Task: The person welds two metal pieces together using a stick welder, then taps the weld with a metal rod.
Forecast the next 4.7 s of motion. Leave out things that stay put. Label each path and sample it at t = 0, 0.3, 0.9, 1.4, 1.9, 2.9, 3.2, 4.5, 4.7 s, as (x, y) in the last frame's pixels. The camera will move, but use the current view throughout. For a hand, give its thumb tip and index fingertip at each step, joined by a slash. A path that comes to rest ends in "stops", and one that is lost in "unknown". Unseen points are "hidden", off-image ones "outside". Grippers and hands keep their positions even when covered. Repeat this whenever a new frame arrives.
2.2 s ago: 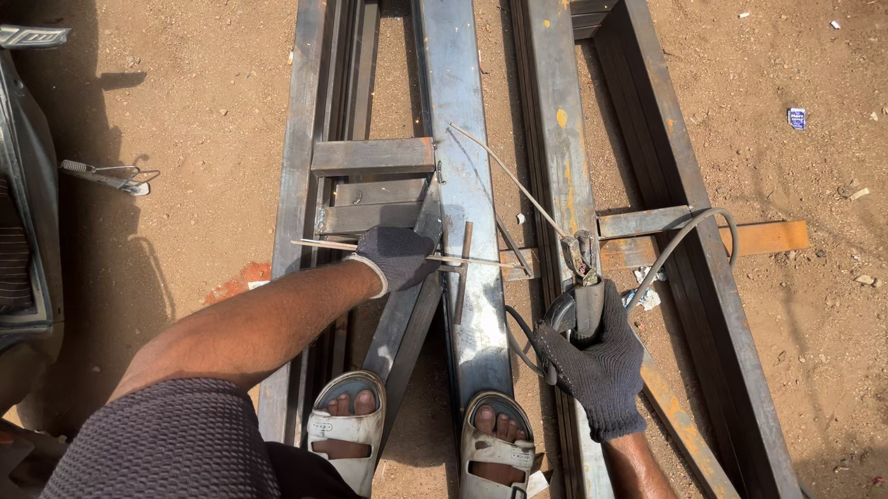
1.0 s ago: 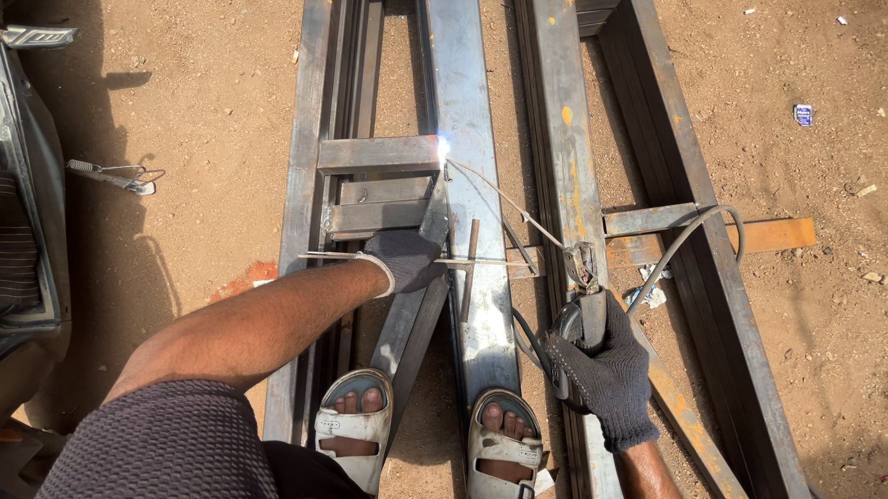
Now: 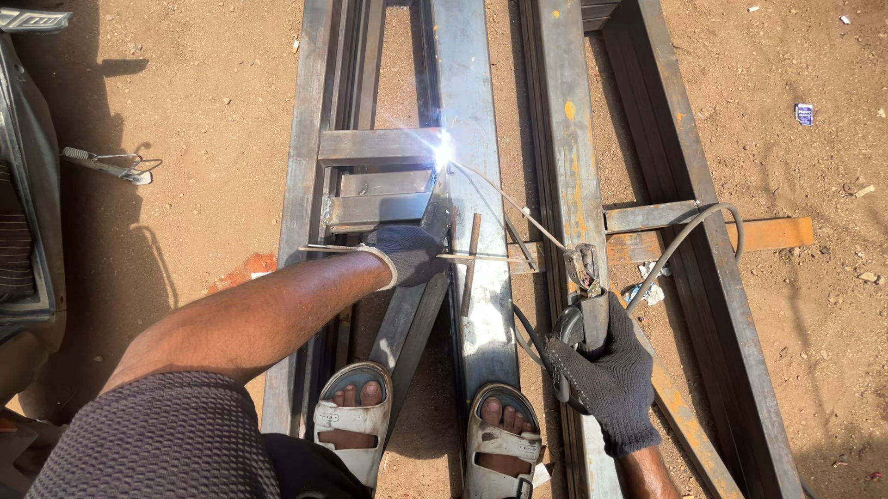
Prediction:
welding electrode holder with electrode: (594, 308) (594, 300) (599, 293) (588, 285) (585, 277) (600, 277) (615, 277) (602, 295) (602, 295)
bunch of spare welding rods: (409, 254) (409, 256) (416, 254) (430, 249) (433, 250) stops
right hand: (554, 343)/(601, 298) (553, 335)/(592, 292) (556, 328)/(607, 284) (548, 322)/(593, 279) (544, 312)/(595, 269) (565, 308)/(588, 281) (583, 306)/(601, 279) (571, 326)/(592, 297) (572, 327)/(594, 297)

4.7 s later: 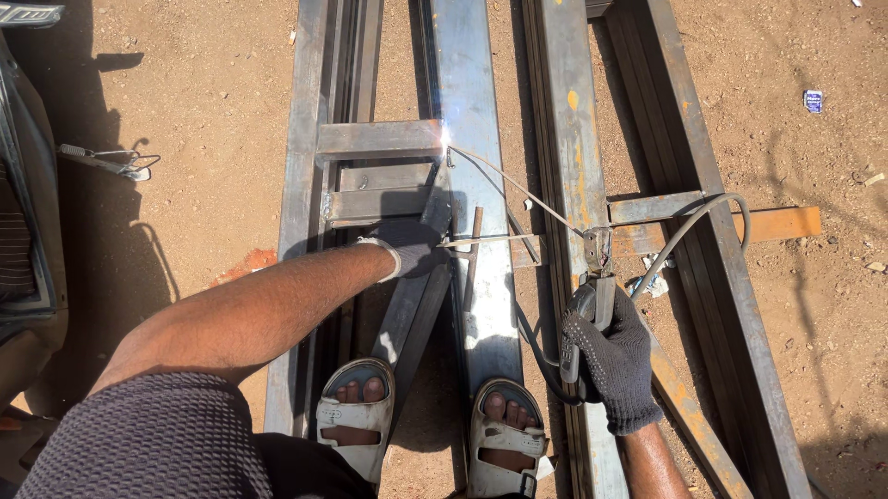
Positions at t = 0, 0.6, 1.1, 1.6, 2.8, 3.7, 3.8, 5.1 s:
welding electrode holder with electrode: (602, 290) (602, 292) (606, 290) (599, 289) (585, 283) (623, 255) (622, 244) (694, 295)
bunch of spare welding rods: (436, 244) (437, 245) (435, 246) (435, 244) (435, 246) (430, 205) (430, 206) (501, 202)
left hand: (446, 255)/(428, 260) (446, 255)/(427, 261) (443, 254)/(426, 262) (444, 255)/(427, 260) (443, 255)/(427, 261) (437, 221)/(433, 244) (437, 228)/(441, 248) (507, 222)/(511, 215)
right hand: (572, 323)/(594, 293) (570, 324)/(591, 292) (572, 322)/(593, 297) (566, 322)/(588, 291) (544, 320)/(591, 273) (580, 278)/(615, 246) (579, 271)/(608, 239) (657, 294)/(655, 297)

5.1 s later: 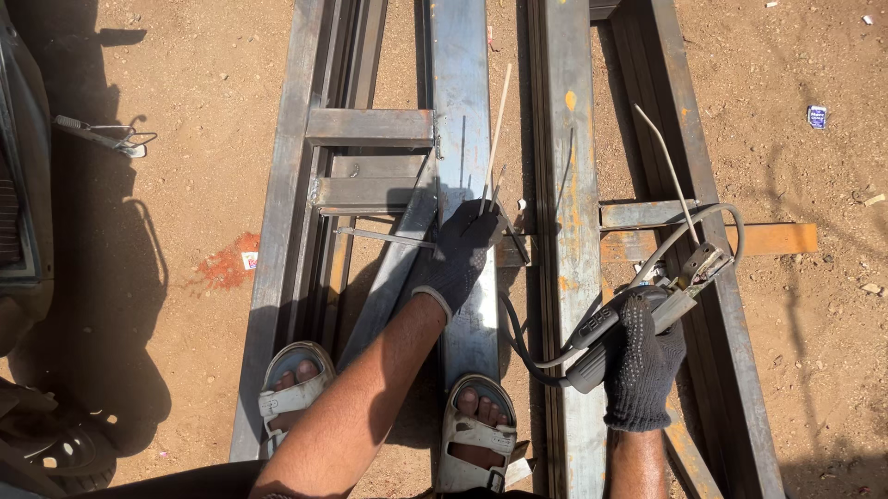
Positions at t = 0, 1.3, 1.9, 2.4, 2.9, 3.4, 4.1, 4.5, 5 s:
welding electrode holder with electrode: (669, 305) (551, 266) (622, 266) (607, 272) stops
bunch of spare welding rods: (486, 197) (493, 247) (491, 249) (494, 237) (473, 221) (425, 220) (424, 196) (301, 199) (353, 219)
T-shaped metal rod hammer: (427, 245) (427, 245) (427, 245) (427, 245) (427, 245) (427, 245) (427, 245) (459, 245) (487, 264)
left hand: (490, 218)/(495, 211) (490, 266)/(498, 275) (499, 254)/(505, 268) (492, 240)/(499, 260) (485, 230)/(496, 237) (443, 208)/(451, 217) (418, 211)/(397, 219) (288, 198)/(300, 224) (351, 219)/(359, 240)
right hand: (632, 302)/(632, 304) (518, 293)/(552, 268) (600, 269)/(602, 271) (595, 292)/(588, 292) (631, 286)/(664, 292) (477, 304)/(470, 305) (570, 209)/(598, 184) (431, 222)/(433, 264) (471, 256)/(461, 261)

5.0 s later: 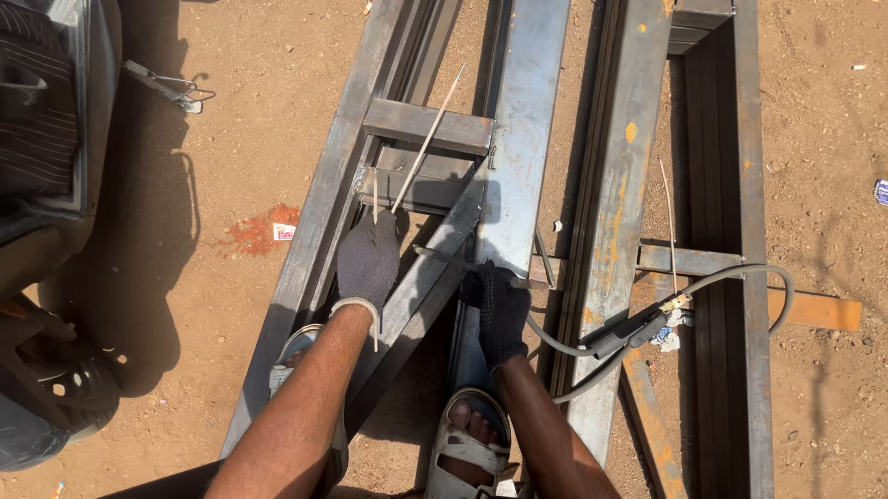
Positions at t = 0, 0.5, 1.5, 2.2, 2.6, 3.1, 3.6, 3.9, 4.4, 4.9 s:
bunch of spare welding rods: (390, 211) (441, 295) (436, 297) (451, 290) (444, 290) (438, 275) (443, 284) (441, 285) (446, 286) (447, 292)
T-shaped metal rod hammer: (508, 277) (581, 238) (587, 231) (583, 227) (520, 238) (580, 223) (542, 233) (564, 241) (559, 202) (529, 219)
left hand: (389, 211)/(391, 231) (437, 301)/(432, 310) (432, 299)/(425, 300) (453, 289)/(453, 290) (442, 293)/(436, 301) (439, 286)/(432, 294) (447, 287)/(434, 289) (446, 289)/(434, 293) (449, 291)/(438, 294) (452, 286)/(442, 291)
right hand: (494, 266)/(482, 268) (569, 271)/(558, 283) (570, 269)/(549, 267) (569, 280)/(556, 281) (523, 281)/(514, 288) (560, 282)/(543, 293) (555, 269)/(556, 287) (561, 260)/(563, 270) (551, 262)/(552, 269) (543, 271)/(556, 275)

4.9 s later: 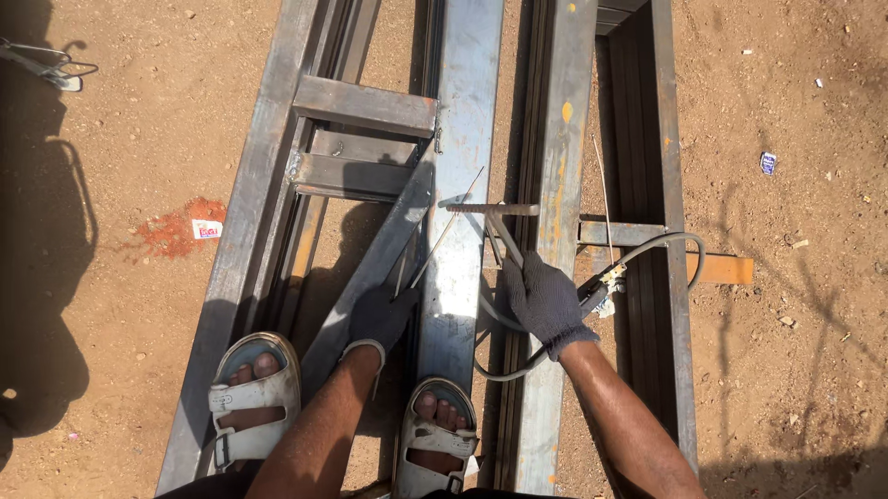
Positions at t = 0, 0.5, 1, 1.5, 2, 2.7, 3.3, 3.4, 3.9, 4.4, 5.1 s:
bunch of spare welding rods: (409, 287) (407, 282) (409, 280) (409, 276) (413, 274) (421, 268) (418, 248) (418, 265) (418, 266) (419, 249) (421, 272)
T-shaped metal rod hammer: (491, 209) (502, 213) (525, 196) (515, 195) (527, 202) (496, 213) (522, 207) (478, 218) (476, 210) (543, 221) (481, 209)
left hand: (415, 281)/(402, 285) (415, 291)/(410, 304) (416, 294)/(401, 305) (417, 289)/(402, 302) (423, 284)/(411, 303) (426, 265)/(411, 264) (427, 265)/(412, 274) (430, 264)/(411, 267) (430, 265)/(416, 280) (422, 256)/(416, 257) (422, 269)/(418, 258)
right hand: (510, 262)/(521, 265) (516, 266)/(535, 272) (522, 250)/(528, 252) (518, 252)/(527, 256) (525, 251)/(536, 265) (512, 257)/(526, 267) (518, 261)/(529, 263) (509, 276)/(524, 271) (510, 270)/(531, 268) (532, 277)/(534, 251) (514, 268)/(523, 247)

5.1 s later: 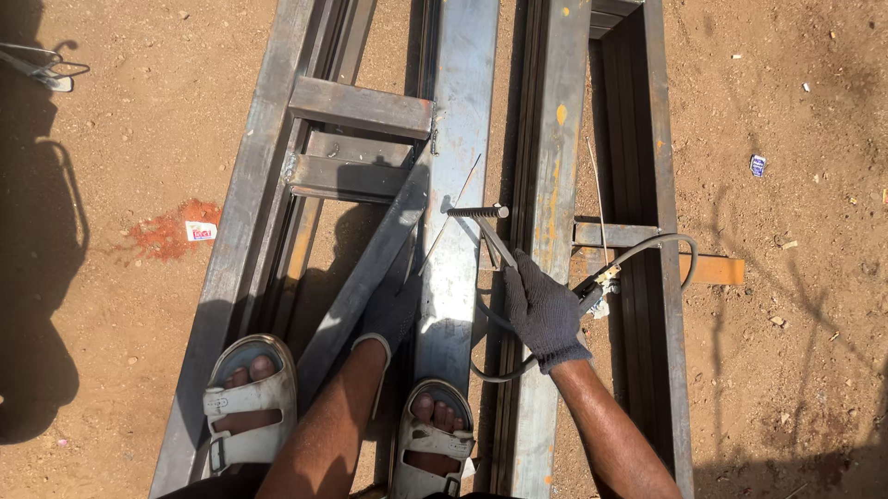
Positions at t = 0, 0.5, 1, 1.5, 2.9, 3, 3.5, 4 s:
T-shaped metal rod hammer: (477, 212) (465, 214) (460, 210) (449, 206) (467, 205) (486, 199) (531, 182) (508, 180)
left hand: (417, 271)/(411, 260) (414, 270)/(404, 268) (414, 269)/(407, 273) (409, 268)/(397, 270) (413, 260)/(402, 257) (411, 265)/(401, 261) (411, 274)/(396, 267) (411, 273)/(395, 282)
right hand: (510, 271)/(519, 250) (505, 273)/(515, 253) (500, 279)/(509, 266) (497, 276)/(508, 260) (510, 269)/(513, 265) (520, 260)/(518, 246) (549, 248)/(548, 235) (535, 237)/(540, 229)

